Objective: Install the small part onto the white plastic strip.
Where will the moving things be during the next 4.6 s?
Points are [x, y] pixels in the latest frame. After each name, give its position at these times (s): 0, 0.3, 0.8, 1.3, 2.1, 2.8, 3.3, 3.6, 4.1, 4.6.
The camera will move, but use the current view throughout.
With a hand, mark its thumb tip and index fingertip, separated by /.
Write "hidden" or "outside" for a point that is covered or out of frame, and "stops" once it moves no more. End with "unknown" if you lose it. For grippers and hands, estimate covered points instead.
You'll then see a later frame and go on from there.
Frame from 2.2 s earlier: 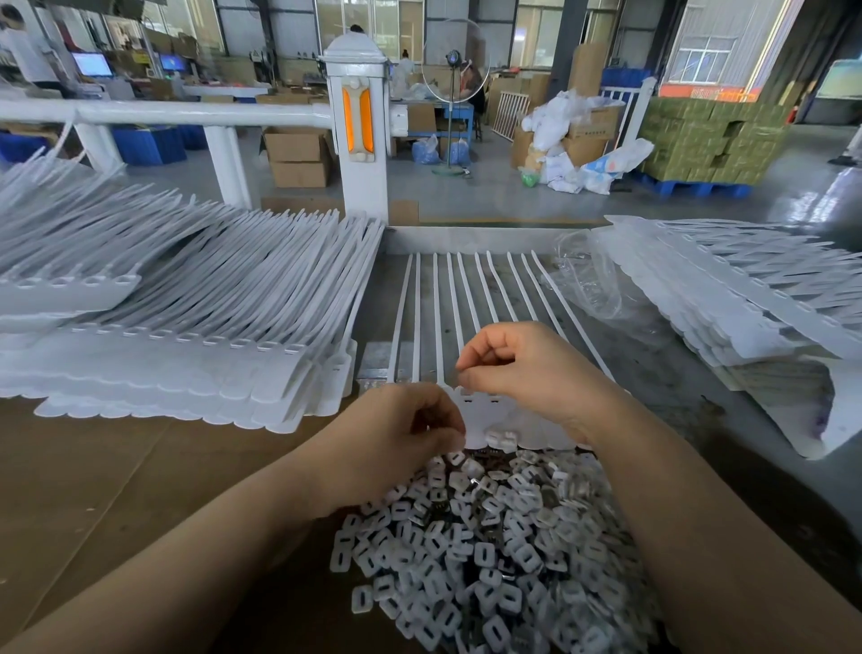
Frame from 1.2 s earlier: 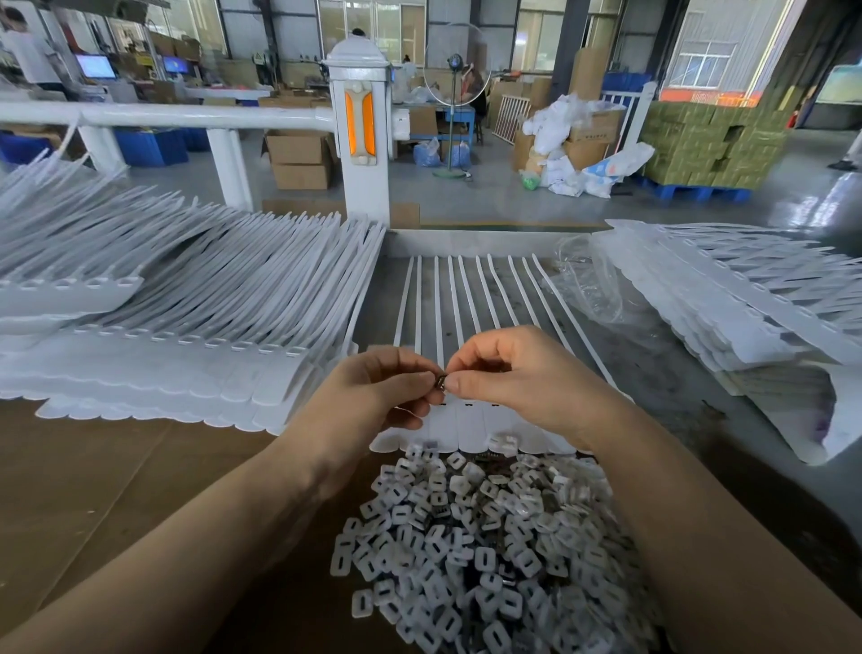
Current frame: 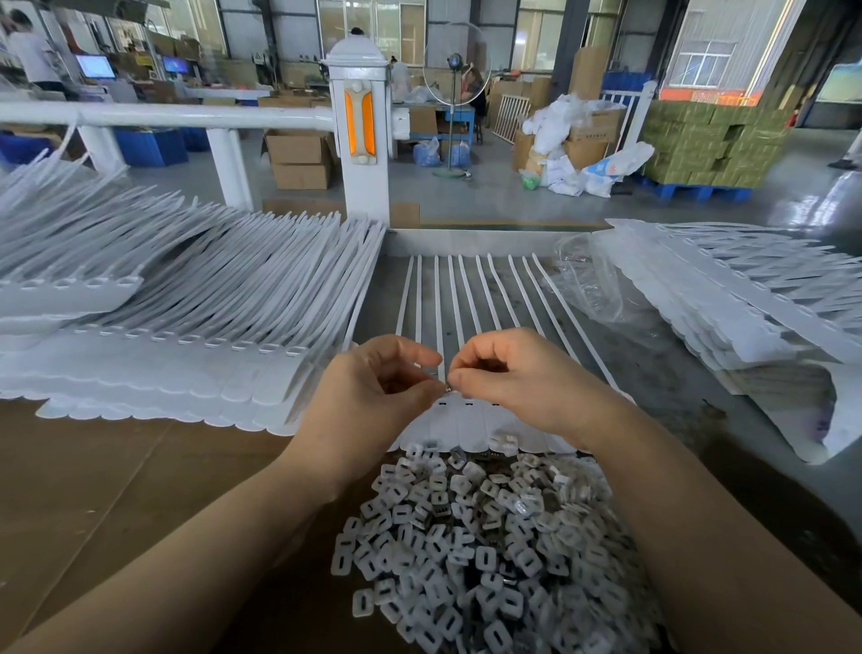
small metal locking clip: [447, 386] [471, 383] [465, 391] [467, 395] [467, 395] hidden hidden hidden hidden hidden
small white plastic cap: [497, 442] [497, 442] [497, 442] [497, 442] [490, 444] [462, 390] [463, 394] stops
left hand: [442, 383]/[438, 362] [446, 420]/[451, 406] [443, 421]/[450, 414] [432, 409]/[448, 405] [436, 411]/[454, 410] [444, 423]/[466, 409] [441, 420]/[465, 408] stops
right hand: [445, 375]/[445, 386] [468, 368]/[471, 383] [462, 377]/[467, 388] [470, 377]/[474, 382] [480, 446]/[487, 437] [460, 380]/[453, 379] [460, 384]/[455, 385] [465, 380]/[457, 383] [485, 379]/[459, 387] [486, 391]/[481, 410]

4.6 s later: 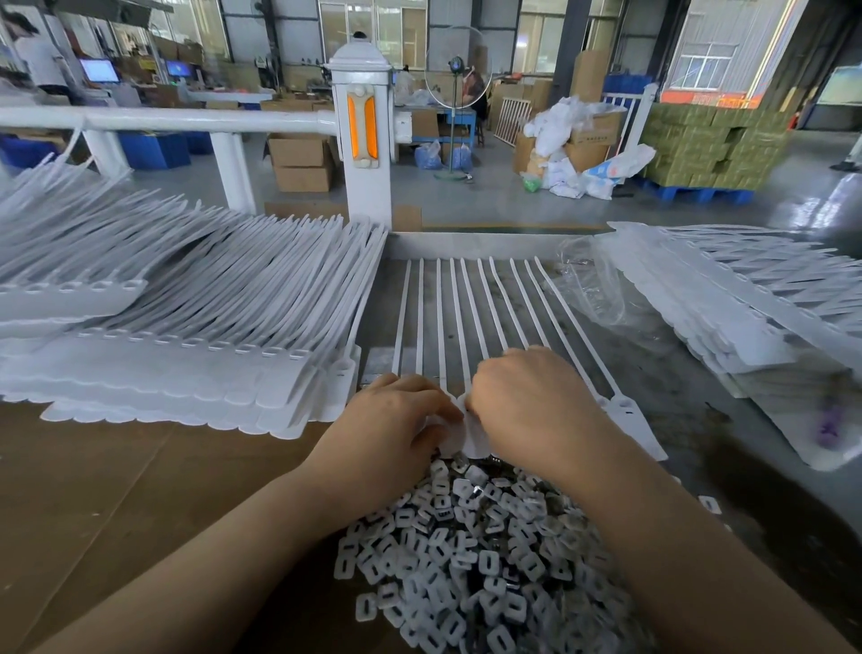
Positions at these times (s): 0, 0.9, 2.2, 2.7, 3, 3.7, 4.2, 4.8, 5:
white plastic seal strip sheet: [492, 378] [475, 374] stops
small metal locking clip: hidden hidden [439, 389] [447, 383] [449, 383] [474, 393] stops
small white plastic cap: [509, 446] [509, 446] [509, 446] [509, 446] [509, 446] [509, 446] [509, 446] [490, 446] [487, 446]
left hand: [438, 422]/[467, 414] [434, 414]/[452, 406] [427, 388]/[426, 369] [434, 385]/[441, 389] [438, 391]/[442, 393] [447, 420]/[451, 411] [437, 418]/[454, 417] stops
right hand: [489, 394]/[484, 413] [482, 389]/[449, 366] [440, 386]/[439, 384] [446, 370]/[445, 381] [454, 373]/[452, 380] [480, 386]/[473, 391] [483, 382]/[468, 384] [481, 451]/[485, 436] [479, 447]/[482, 439]

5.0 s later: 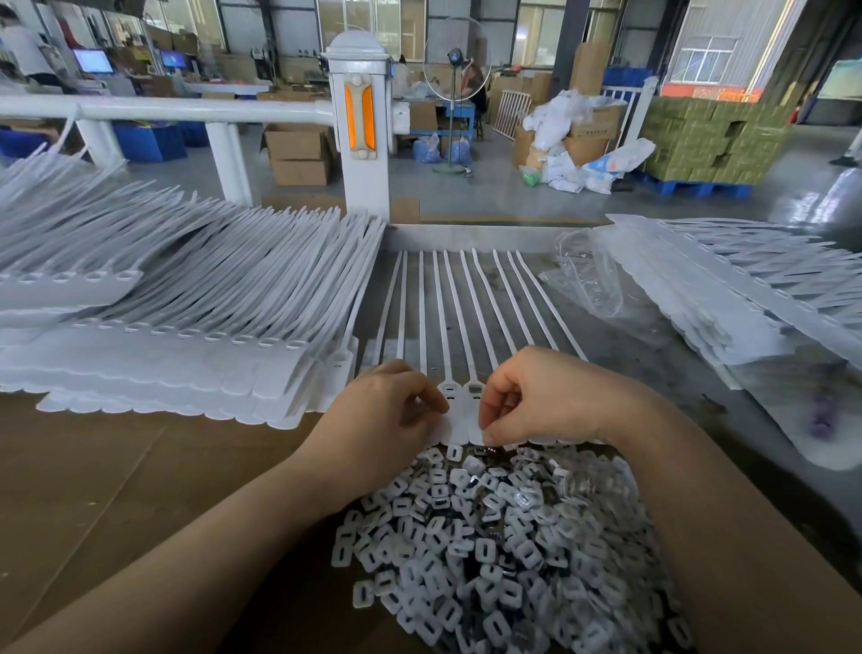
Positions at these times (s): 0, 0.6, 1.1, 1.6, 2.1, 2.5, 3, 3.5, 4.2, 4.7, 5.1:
small white plastic cap: [485, 436] [480, 424] [481, 423] [477, 421] [457, 387] [446, 377] [479, 378] [466, 394] stops
left hand: [436, 409]/[452, 409] [435, 408]/[452, 410] [430, 408]/[452, 411] [432, 405]/[455, 410] [442, 394]/[449, 396] [442, 377]/[442, 391] [448, 412]/[463, 386] [442, 414]/[457, 392] [441, 410]/[470, 369] [454, 407]/[483, 380] [439, 397]/[473, 382]
right hand: [477, 438]/[480, 430] [483, 427]/[476, 427] [481, 426]/[475, 423] [477, 425]/[476, 422] [459, 372]/[460, 391] [445, 364]/[445, 372] [480, 359]/[477, 372] [462, 378]/[463, 386] [474, 365]/[464, 372] stops

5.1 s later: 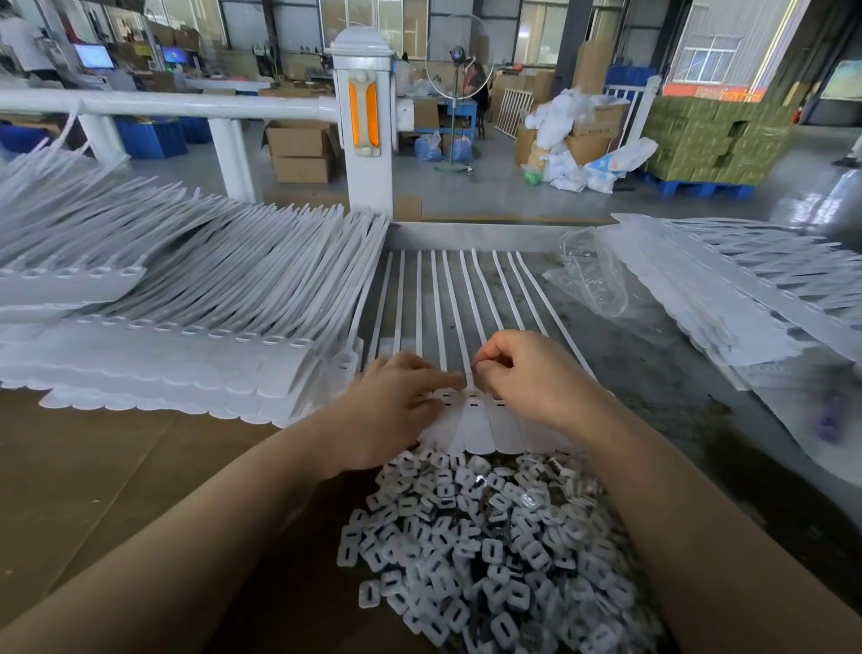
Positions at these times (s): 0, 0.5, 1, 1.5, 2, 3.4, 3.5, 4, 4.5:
small metal locking clip: hidden hidden hidden [461, 487] [447, 395] [451, 380] [451, 378] [478, 370] [492, 390]
left hand: [445, 395]/[479, 380] [471, 491]/[475, 474] [456, 516]/[470, 486] [466, 481]/[462, 478] [447, 396]/[431, 418] [442, 373]/[446, 384] [442, 370]/[448, 383] [451, 418]/[471, 383] [443, 411]/[461, 381]
right hand: [479, 359]/[468, 366] [475, 360]/[468, 364] [475, 363]/[471, 373] [480, 350]/[474, 361] [452, 397]/[445, 383] [454, 375]/[451, 381] [451, 375]/[451, 382] [482, 363]/[482, 376] [492, 383]/[494, 393]

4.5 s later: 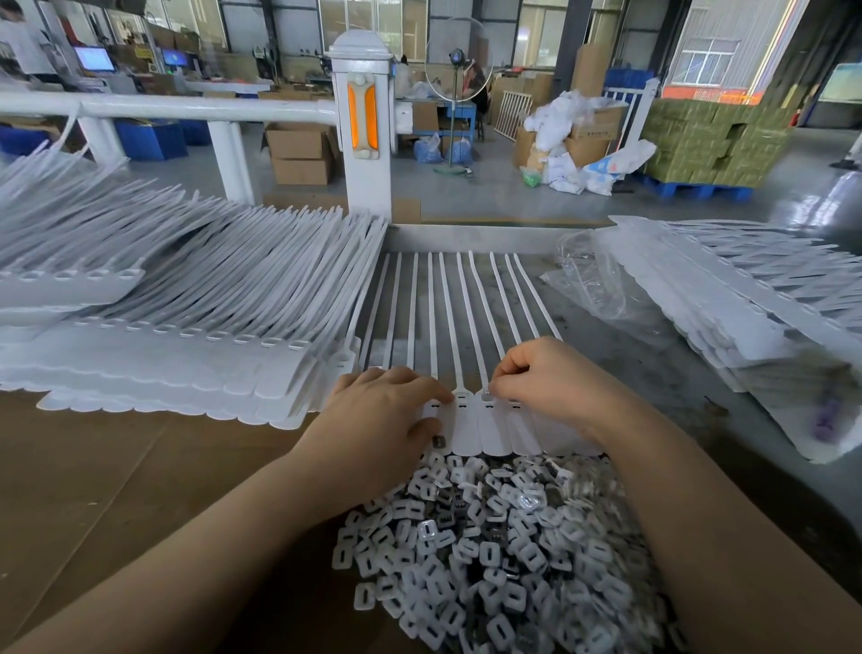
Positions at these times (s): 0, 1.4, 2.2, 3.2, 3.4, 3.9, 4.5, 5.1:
small white plastic cap: hidden [462, 460] [463, 415] [459, 376] [481, 383] [493, 385] stops
left hand: [440, 413]/[458, 384] [462, 464]/[470, 453] [463, 424]/[466, 421] [443, 384]/[451, 383] [455, 421]/[471, 396] [456, 427]/[478, 410] [474, 401]/[494, 383] [467, 399]/[492, 382]
right hand: [489, 385]/[491, 396] [485, 370]/[482, 372] [468, 371]/[463, 373] [460, 371]/[458, 376] [479, 373]/[481, 382] [498, 365]/[499, 382] stops

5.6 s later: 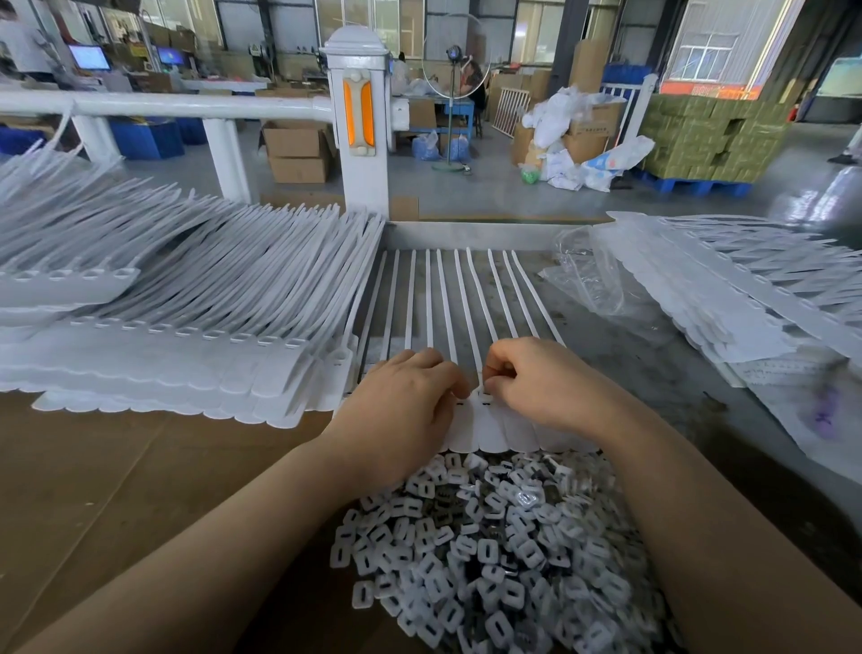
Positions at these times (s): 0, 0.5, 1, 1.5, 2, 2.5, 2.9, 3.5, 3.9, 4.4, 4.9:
small metal locking clip: hidden hidden hidden hidden hidden hidden hidden hidden [470, 487] [453, 392] [452, 388]
left hand: [450, 387]/[466, 389] [451, 387]/[467, 389] [452, 387]/[468, 389] [457, 393]/[494, 381] [461, 398]/[496, 375] [455, 391]/[498, 379] [461, 394]/[476, 390] [463, 514]/[472, 488] [472, 483]/[473, 480] [448, 399]/[450, 402] [444, 389]/[446, 396]
right hand: [486, 378]/[482, 382] [484, 379]/[481, 380] [482, 383]/[481, 382] [502, 364]/[485, 374] [490, 359]/[482, 368] [490, 360]/[484, 372] [490, 353]/[483, 359] [494, 354]/[490, 374] [500, 343]/[489, 355] [452, 369]/[451, 380] [452, 377]/[453, 386]

